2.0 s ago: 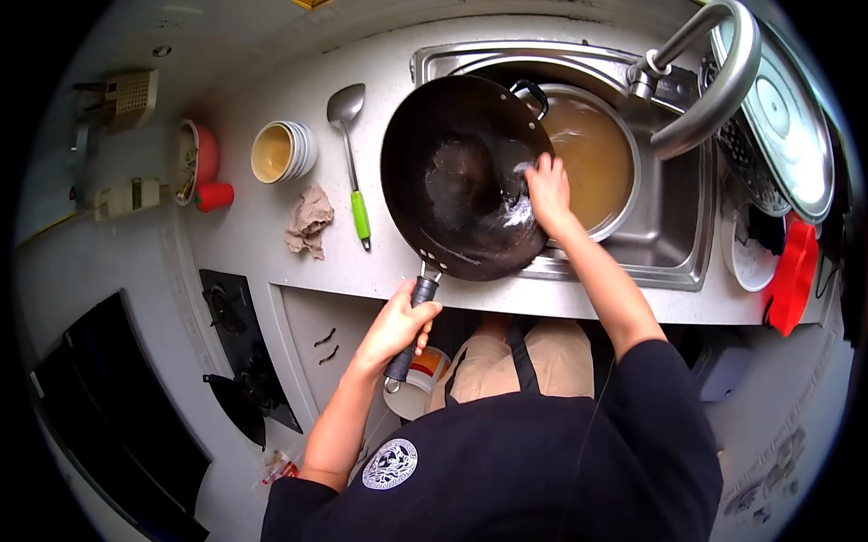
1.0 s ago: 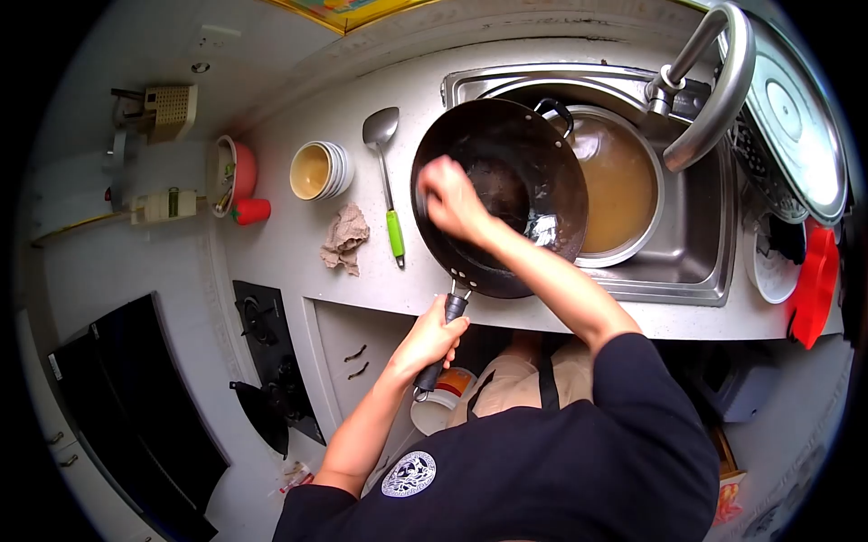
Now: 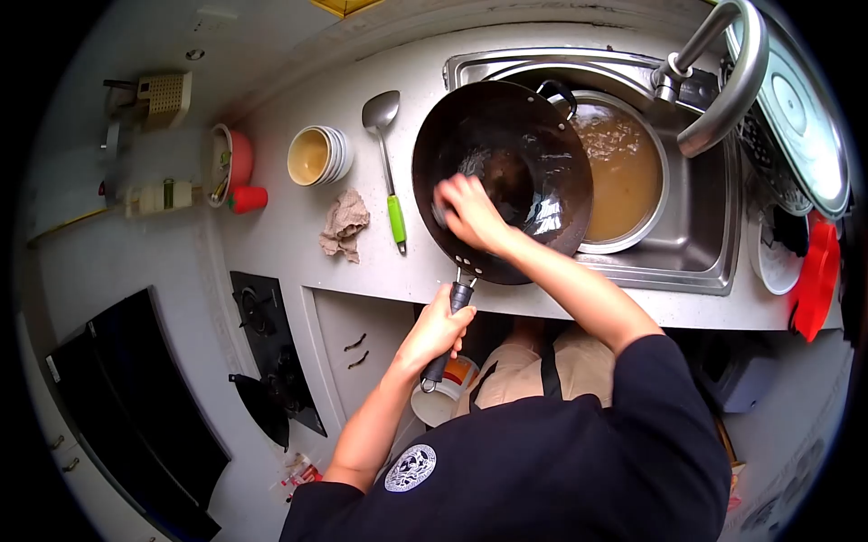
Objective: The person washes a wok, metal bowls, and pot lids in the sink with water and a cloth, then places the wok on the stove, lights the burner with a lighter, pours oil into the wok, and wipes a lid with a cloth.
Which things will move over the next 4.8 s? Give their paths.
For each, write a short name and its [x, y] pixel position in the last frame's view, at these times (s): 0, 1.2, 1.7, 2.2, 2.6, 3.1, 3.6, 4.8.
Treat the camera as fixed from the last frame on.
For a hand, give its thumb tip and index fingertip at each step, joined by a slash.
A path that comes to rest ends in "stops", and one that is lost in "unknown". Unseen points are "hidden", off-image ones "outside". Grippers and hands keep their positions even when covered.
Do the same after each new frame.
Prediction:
dark wok with long black handle: [502, 182] [506, 182] [540, 213] [580, 235] [554, 202] [634, 132] [673, 190] [576, 173]
small grey scouring pad: [442, 206] [542, 229] hidden hidden hidden hidden hidden hidden
left hand: [477, 311]/[463, 303] [473, 311]/[463, 304] [498, 347]/[493, 333] [539, 372]/[535, 358] [485, 368]/[477, 330] [524, 225]/[523, 199] [529, 253]/[531, 246] [435, 241]/[435, 226]
right hand: [455, 211]/[444, 201] [543, 246]/[540, 243] [690, 123]/[698, 109] [649, 183]/[657, 157] [633, 130]/[634, 120] [755, 88]/[769, 82] [778, 113]/[789, 98] [708, 145]/[713, 125]

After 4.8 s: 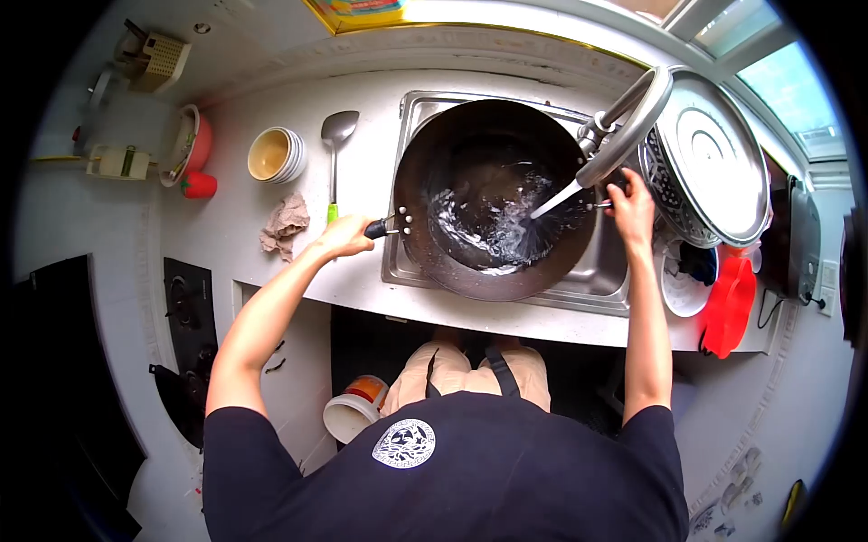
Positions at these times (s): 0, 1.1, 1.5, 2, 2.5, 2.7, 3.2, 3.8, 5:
dark wok with long black handle: [495, 199] [423, 209] [439, 205] [510, 192] [548, 232] [490, 249] [407, 185] [408, 186] [357, 264]
left hand: [368, 245]/[370, 233] [326, 231]/[307, 209] [353, 245]/[330, 214] [392, 251]/[386, 234] [419, 277]/[410, 269] [359, 289]/[351, 276] [278, 206]/[287, 190] [250, 166]/[254, 160] [228, 385]/[223, 387]
right hand: [613, 185]/[621, 170] [513, 221]/[513, 220] [534, 214]/[530, 215] [648, 175]/[652, 157] [669, 182]/[669, 170] [614, 214]/[615, 200] [515, 204]/[512, 200] [598, 154]/[595, 163] [455, 157]/[448, 168]

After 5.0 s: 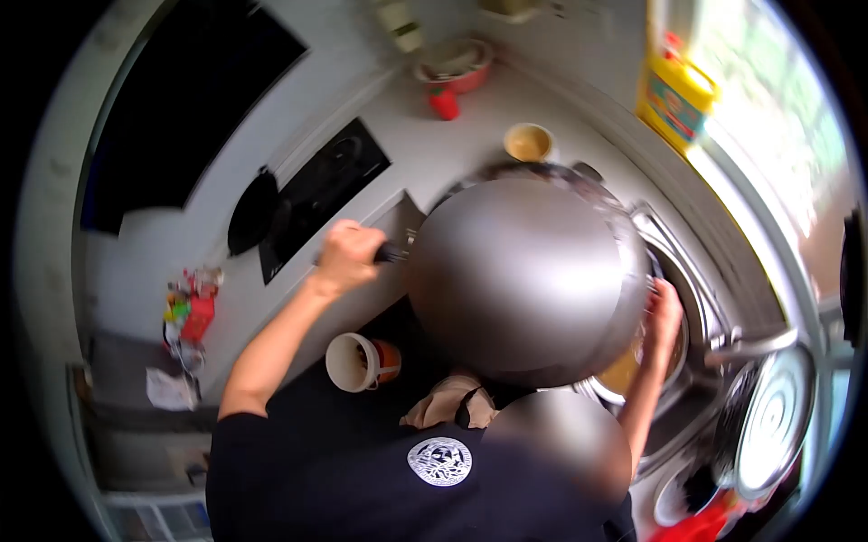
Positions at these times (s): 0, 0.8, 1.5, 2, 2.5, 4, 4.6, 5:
dark wok with long black handle: [526, 275] [336, 140] [319, 144] stops
green long-neck lighter: hidden hidden hidden hidden hidden [172, 317] [247, 280] [287, 204]
left hand: [378, 249]/[375, 246] [308, 212]/[308, 214] [307, 177]/[306, 181] [313, 238]/[334, 231] [300, 397]/[310, 405] [166, 324]/[165, 323] [239, 296]/[247, 289] [288, 216]/[290, 214]
right hand: [662, 278]/[652, 280] [605, 335]/[595, 343] [574, 283]/[576, 290] [584, 256]/[587, 238] [614, 276]/[618, 276] [267, 270]/[270, 269] [307, 212]/[316, 207] [316, 208]/[322, 205]

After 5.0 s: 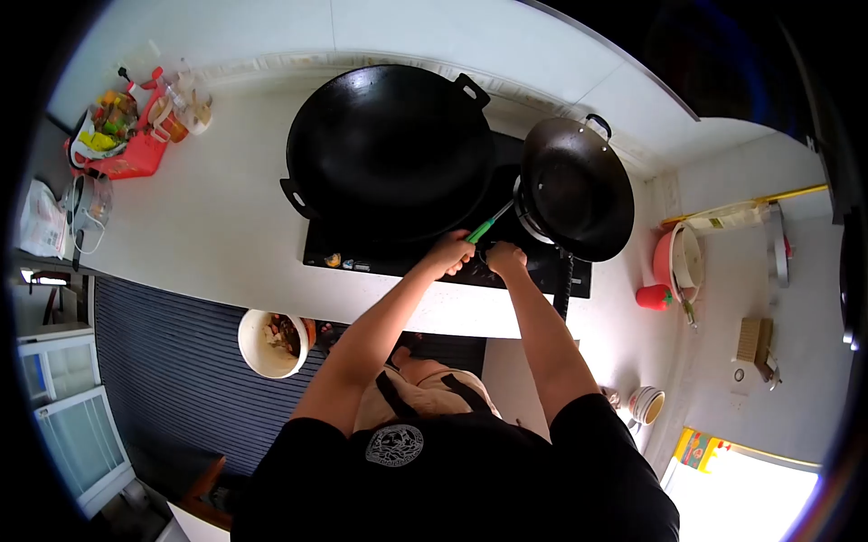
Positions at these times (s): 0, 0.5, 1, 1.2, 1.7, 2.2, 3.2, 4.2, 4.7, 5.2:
green long-neck lighter: [484, 228] [496, 223] [496, 226] [495, 227] [495, 228] [294, 281] [251, 249] [339, 275] [345, 249] [352, 248]
left hand: [474, 252]/[474, 246] [485, 240]/[485, 237] [485, 242]/[485, 240] [481, 248]/[482, 247] [479, 254]/[478, 260] [278, 311]/[273, 289] [256, 278]/[246, 268] [321, 316]/[322, 301] [324, 280]/[330, 272] [333, 279]/[335, 272]
right hand: [494, 256]/[497, 252] [488, 254]/[500, 256] [489, 253]/[503, 256] [491, 253]/[504, 258] [493, 256]/[504, 254] [493, 257]/[504, 251] [485, 350]/[492, 340] [452, 240]/[465, 255] [454, 248]/[471, 239] [456, 248]/[469, 237]

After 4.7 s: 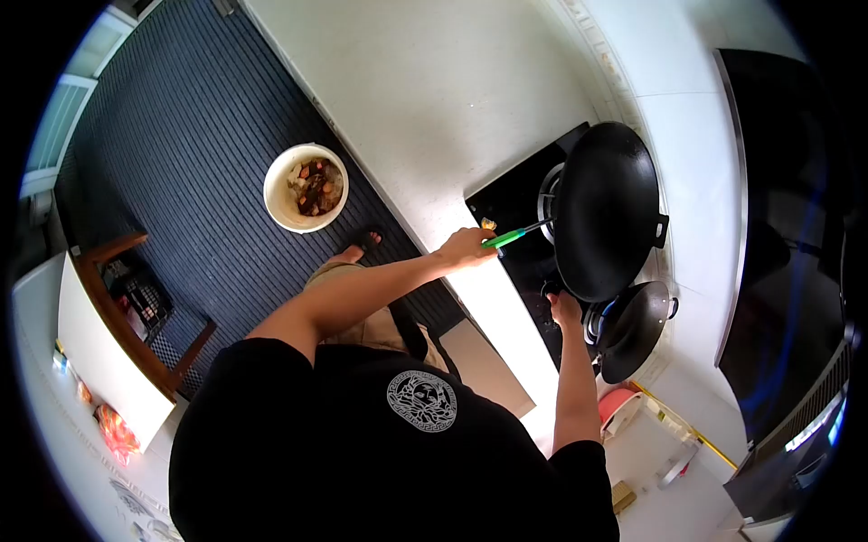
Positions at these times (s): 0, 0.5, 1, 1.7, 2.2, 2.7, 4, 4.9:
green long-neck lighter: [514, 236] [517, 238] [518, 239] [438, 122] [426, 125] stops
left hand: [495, 251]/[495, 243] [497, 254]/[495, 245] [501, 256]/[497, 247] [412, 149]/[422, 129] [426, 208]/[447, 182] [463, 405]/[482, 404] [425, 525]/[428, 526] outside/[397, 541]
right hand: [550, 293]/[561, 298] [549, 294]/[561, 294] [549, 293]/[561, 295] [548, 298]/[560, 294] [542, 308]/[568, 301] [456, 474]/[465, 476] outside outside

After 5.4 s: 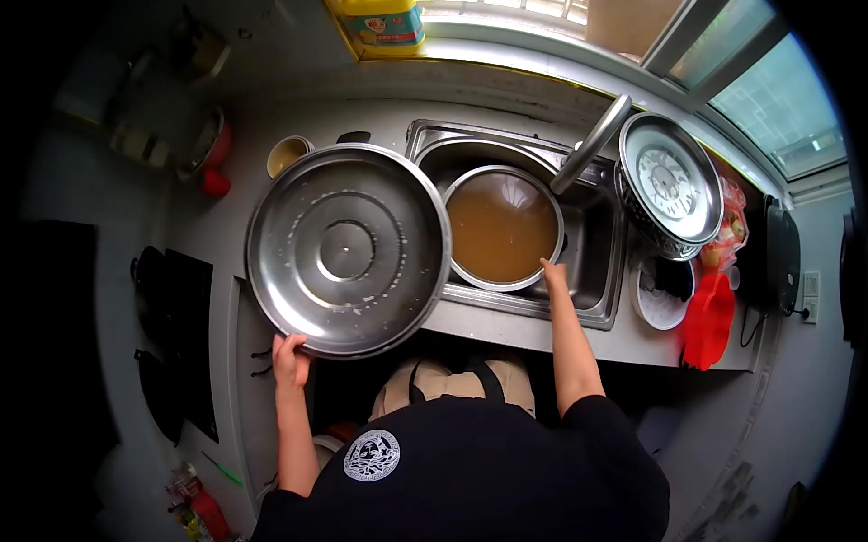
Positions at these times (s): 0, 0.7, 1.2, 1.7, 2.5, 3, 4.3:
large round steel pot lid: [347, 251] [226, 292] [228, 305] [236, 262] [237, 235] stops
round steel basin: [500, 228] [484, 208] [475, 214] [480, 217] [491, 201] [495, 226] [483, 222]
left hand: [301, 337]/[294, 320] [237, 388]/[238, 376] [240, 382]/[242, 370] [247, 313]/[248, 308] [347, 299]/[352, 291] [444, 270]/[435, 264] [432, 247]/[423, 240]
right hand: [543, 259]/[558, 263] [508, 253]/[508, 254] [505, 248]/[509, 245] [519, 244]/[541, 223] [543, 229]/[555, 200] [540, 252]/[542, 250] [534, 238]/[552, 230]

